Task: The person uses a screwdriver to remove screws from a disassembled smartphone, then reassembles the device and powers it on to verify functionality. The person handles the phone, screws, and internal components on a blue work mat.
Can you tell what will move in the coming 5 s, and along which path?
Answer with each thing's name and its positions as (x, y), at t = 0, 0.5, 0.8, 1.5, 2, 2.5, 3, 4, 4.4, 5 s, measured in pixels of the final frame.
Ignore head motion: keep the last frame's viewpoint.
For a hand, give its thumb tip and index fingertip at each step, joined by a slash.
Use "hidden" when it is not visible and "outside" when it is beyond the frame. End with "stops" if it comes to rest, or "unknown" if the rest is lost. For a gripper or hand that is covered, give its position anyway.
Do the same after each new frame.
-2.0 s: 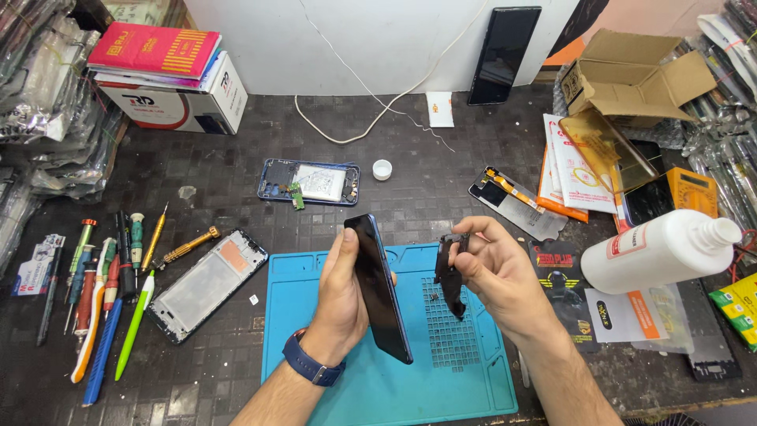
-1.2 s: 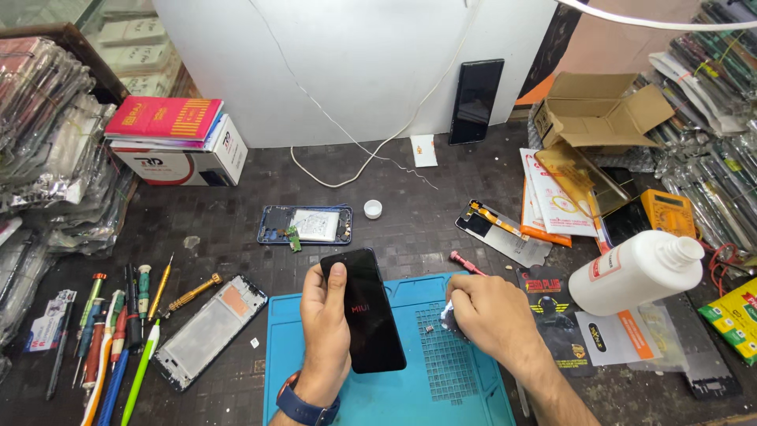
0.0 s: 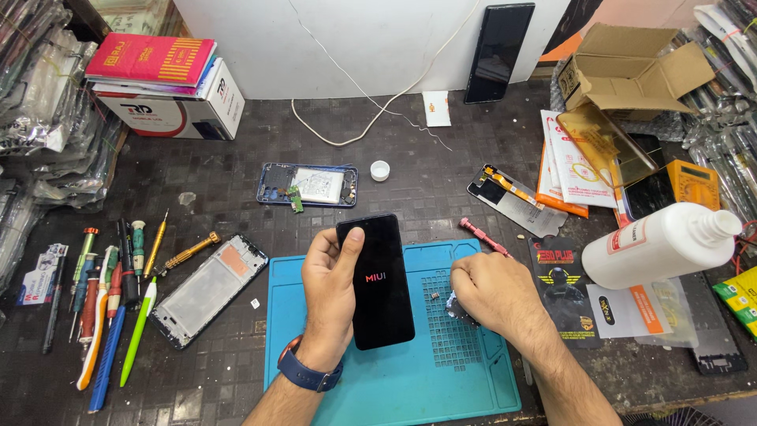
blue smartphone: (376, 280) (375, 279) (375, 280) (375, 280) (361, 286) (330, 272) (328, 274) (365, 299) (391, 305) (395, 309)
black motherboard cover with foil flap: (457, 308) (457, 307) (457, 308) (457, 307) (454, 288) (479, 313) stops
left hand: (355, 232)/(361, 232) (353, 232)/(360, 233) (352, 231)/(361, 234) (353, 232)/(362, 234) (333, 230)/(361, 236) (275, 234)/(310, 236) (258, 250)/(300, 247) (335, 333)/(317, 310) (383, 349)/(351, 339) (390, 352)/(358, 346)
right hand: (461, 272)/(463, 290) (463, 273)/(466, 291) (462, 272)/(464, 291) (463, 272)/(464, 288) (445, 279)/(443, 267) (375, 342)/(376, 298) (382, 315)/(385, 286) (428, 259)/(417, 243) (438, 249)/(422, 234) (440, 249)/(422, 239)

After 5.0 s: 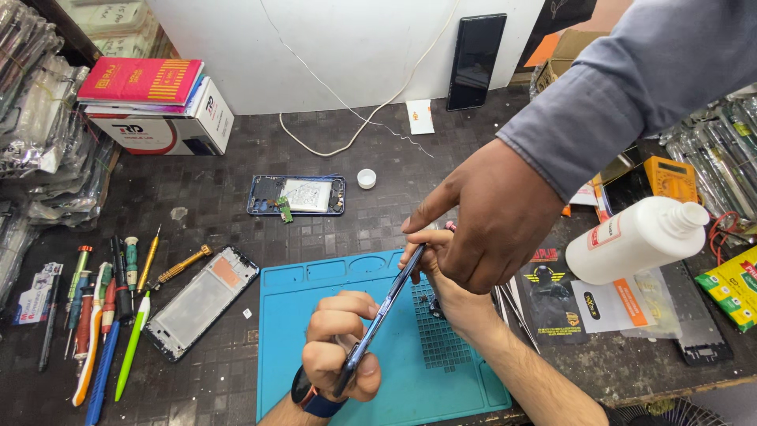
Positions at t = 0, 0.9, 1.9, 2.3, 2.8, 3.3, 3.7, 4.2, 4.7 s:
blue smartphone: (382, 312) (399, 301) (598, 208) hidden hidden hidden hidden hidden hidden
left hand: (377, 355)/(346, 350) (396, 344)/(361, 341) (566, 289)/(531, 273) (559, 243)/(528, 200) (333, 242)/(323, 239) (328, 246)/(317, 247) stops
right hand: (425, 253)/(408, 243) (447, 240)/(438, 223) (604, 194)/(576, 189) (573, 199)/(550, 201) (499, 228)/(488, 229) (473, 222)/(472, 227) (465, 224)/(462, 231) stops

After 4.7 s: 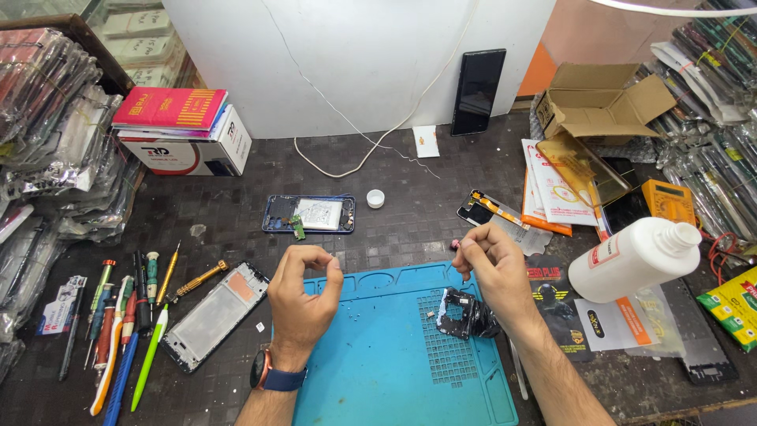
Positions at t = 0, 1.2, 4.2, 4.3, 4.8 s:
black motherboard cover with foil flap: (466, 315) (451, 310) hidden (512, 290) (410, 261)
right hand: (466, 241)/(463, 247) (447, 345)/(442, 287) unknown

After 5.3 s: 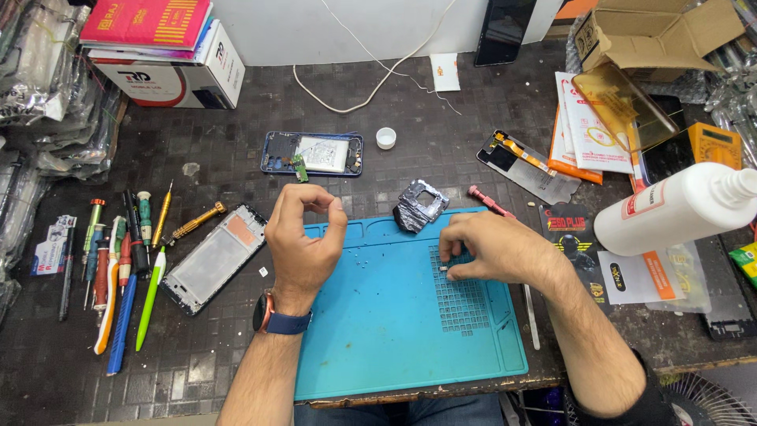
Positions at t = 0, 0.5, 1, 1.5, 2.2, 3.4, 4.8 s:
tiny silver phone component: (444, 269) (423, 262) (403, 255) (383, 248) stops
left hand: (337, 200)/(325, 201) (334, 200)/(323, 201) (334, 201)/(322, 201) (334, 201)/(322, 203) (334, 202)/(322, 203) (368, 219)/(362, 217) (355, 211)/(349, 210)
right hand: (450, 279)/(447, 258) (443, 273)/(447, 269) (401, 262)/(404, 251) (416, 234)/(416, 224) (437, 204)/(444, 199) (450, 189)/(443, 196) (429, 217)/(433, 210)

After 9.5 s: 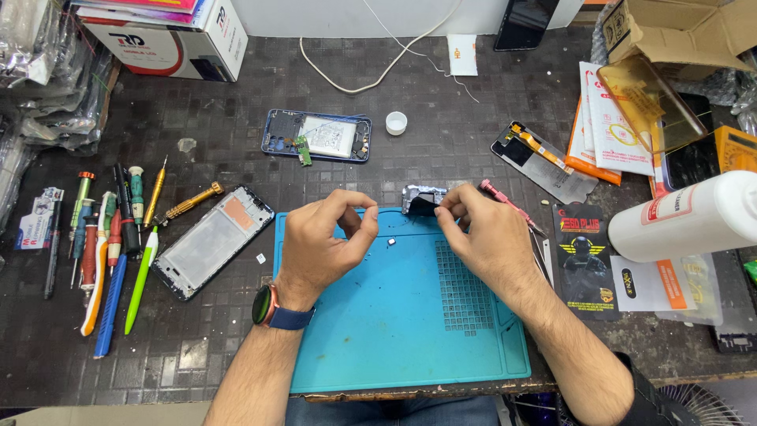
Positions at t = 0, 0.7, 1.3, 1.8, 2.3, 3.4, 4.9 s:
phone frame with gray and copper panel: (214, 241) (214, 241) (214, 241) (214, 241) (214, 241) (220, 233) (741, 133)
left hand: (375, 209)/(369, 206) (375, 210)/(369, 207) (377, 214)/(372, 211) (379, 212)/(372, 210) (383, 214)/(376, 212) (220, 270)/(207, 265) (355, 302)/(367, 310)
right hand: (441, 212)/(448, 208) (469, 187)/(474, 201) (700, 247)/(643, 247) unknown

